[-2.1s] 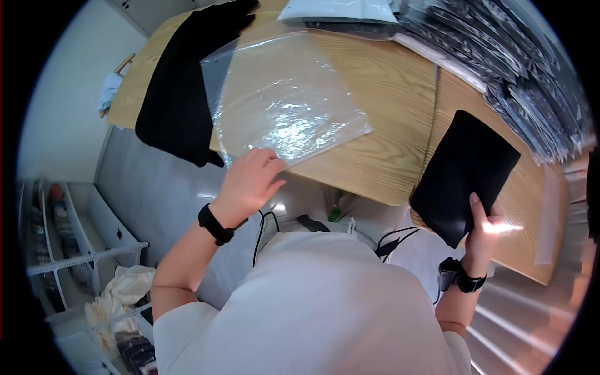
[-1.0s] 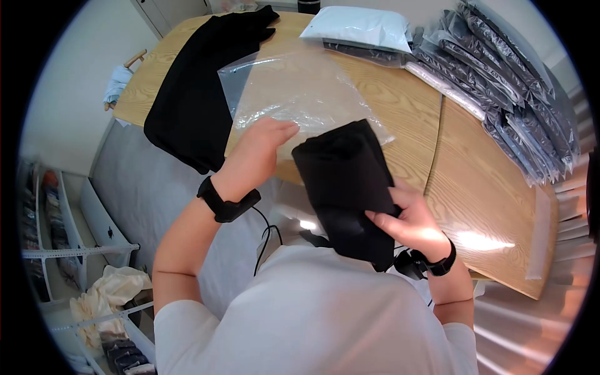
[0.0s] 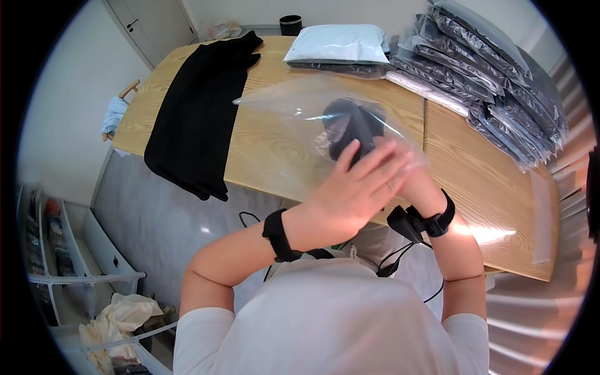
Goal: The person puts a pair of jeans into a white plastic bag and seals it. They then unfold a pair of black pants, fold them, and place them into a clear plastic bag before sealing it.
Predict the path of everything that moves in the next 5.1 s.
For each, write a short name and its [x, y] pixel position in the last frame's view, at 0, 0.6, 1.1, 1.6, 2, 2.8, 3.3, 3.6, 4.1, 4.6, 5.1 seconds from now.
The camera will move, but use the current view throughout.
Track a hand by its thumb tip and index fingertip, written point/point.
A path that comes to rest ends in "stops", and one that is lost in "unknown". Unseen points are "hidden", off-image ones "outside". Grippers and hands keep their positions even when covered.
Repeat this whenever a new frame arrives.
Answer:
folded black pants: [354, 129] [320, 127] [325, 148] [310, 138] [296, 104] [300, 110] [303, 109] [309, 114] [354, 125] [365, 119] [364, 134]
clear plastic bag: [323, 117] [320, 132] [323, 143] [317, 150] [313, 139] [316, 153] [320, 150] [321, 156] [356, 169] [369, 156] [378, 93]
left hand: [364, 196]/[406, 165] [341, 204]/[375, 177] [327, 213]/[355, 193] [319, 231]/[338, 218] [313, 229]/[332, 212] [246, 155]/[253, 165] [269, 137]/[262, 157] [272, 141]/[267, 156] [291, 156]/[289, 151] [309, 127]/[318, 121] [297, 42]/[312, 60]
right hand: [363, 162]/[361, 149] [332, 144]/[352, 145] [347, 162]/[344, 141] [320, 176]/[316, 139] [306, 135]/[303, 102] [378, 137]/[375, 148] [348, 104]/[369, 117] [357, 115]/[377, 135] [434, 170]/[432, 147] [424, 146]/[425, 117] [456, 92]/[444, 95]

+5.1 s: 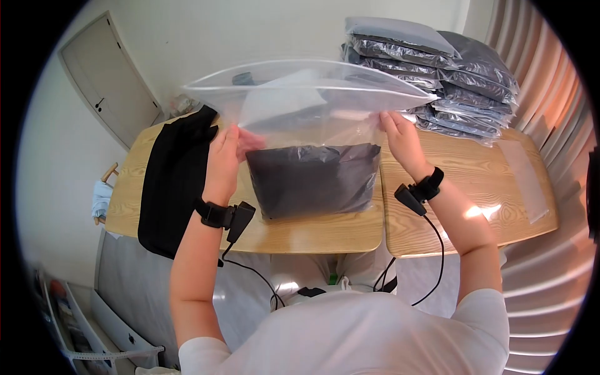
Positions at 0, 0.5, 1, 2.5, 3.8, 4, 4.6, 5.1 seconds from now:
folded black pants: [314, 180] [313, 179] [314, 180] [327, 200] [339, 213] [341, 214] [347, 218] [354, 225]
clear plastic bag: [312, 142] [309, 143] [311, 135] [335, 228] [341, 210] [343, 212] [350, 216] [356, 225]
left hand: [234, 122]/[251, 133] [232, 124]/[247, 136] [229, 128]/[247, 140] [276, 246]/[283, 245] [283, 210]/[293, 243] [281, 212]/[293, 243] [287, 228]/[289, 244] [309, 254]/[309, 259]
right hand: [383, 112]/[375, 118] [384, 118]/[378, 109] [408, 82]/[390, 87] [398, 223]/[391, 225] [398, 173]/[396, 183] [411, 183]/[406, 191] [424, 215]/[419, 229] [429, 214]/[426, 229]

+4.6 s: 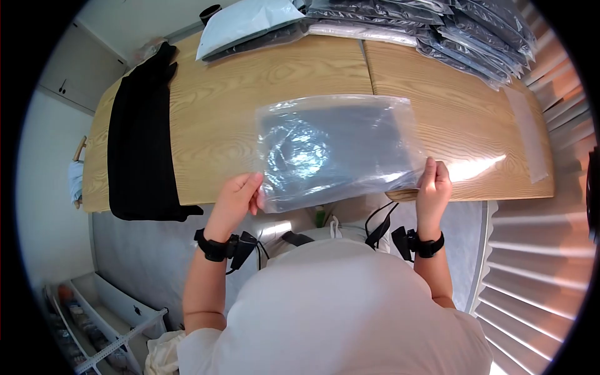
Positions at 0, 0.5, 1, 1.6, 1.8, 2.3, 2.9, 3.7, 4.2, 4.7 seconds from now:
folded black pants: [334, 155] [343, 163] [337, 149] [330, 142] [326, 141] [328, 139] [330, 144] [286, 103] [282, 97] [289, 121]
clear plastic bag: [337, 152] [345, 162] [341, 146] [333, 139] [329, 137] [331, 138] [330, 142] [287, 101] [284, 95] [290, 122]
left hand: [258, 172]/[263, 191] [288, 202]/[288, 207] [265, 163]/[268, 177] [325, 166]/[324, 128] [332, 174]/[325, 128] [330, 175]/[324, 131] [287, 193]/[282, 164] [205, 109]/[197, 90] [228, 127]/[224, 116] [233, 147]/[235, 141]
right hand: [431, 157]/[423, 172] [436, 155]/[431, 172] [432, 157]/[435, 159] [330, 157]/[330, 130] [329, 160]/[328, 134] [328, 162]/[326, 139] [403, 147]/[408, 129] [359, 111]/[363, 80] [346, 100]/[346, 85] [344, 129]/[340, 104]

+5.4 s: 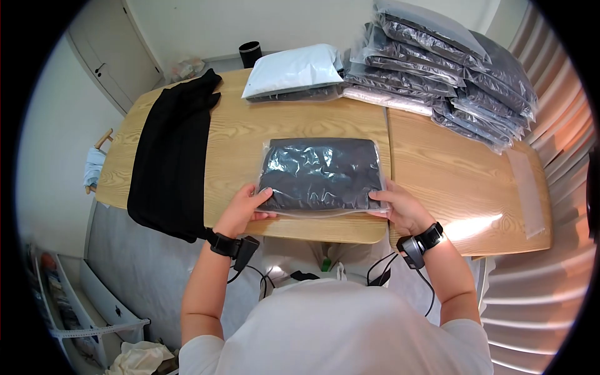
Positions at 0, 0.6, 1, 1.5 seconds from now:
folded black pants: [321, 174] [333, 166] [336, 170] outside
clear plastic bag: [322, 176] [336, 168] [338, 173] outside
left hand: [269, 187]/[272, 190] [295, 202]/[298, 193] [270, 199]/[278, 200] [261, 204]/[273, 209]
right hand: [372, 190]/[366, 182] [357, 172]/[342, 171] [361, 162]/[349, 161] outside

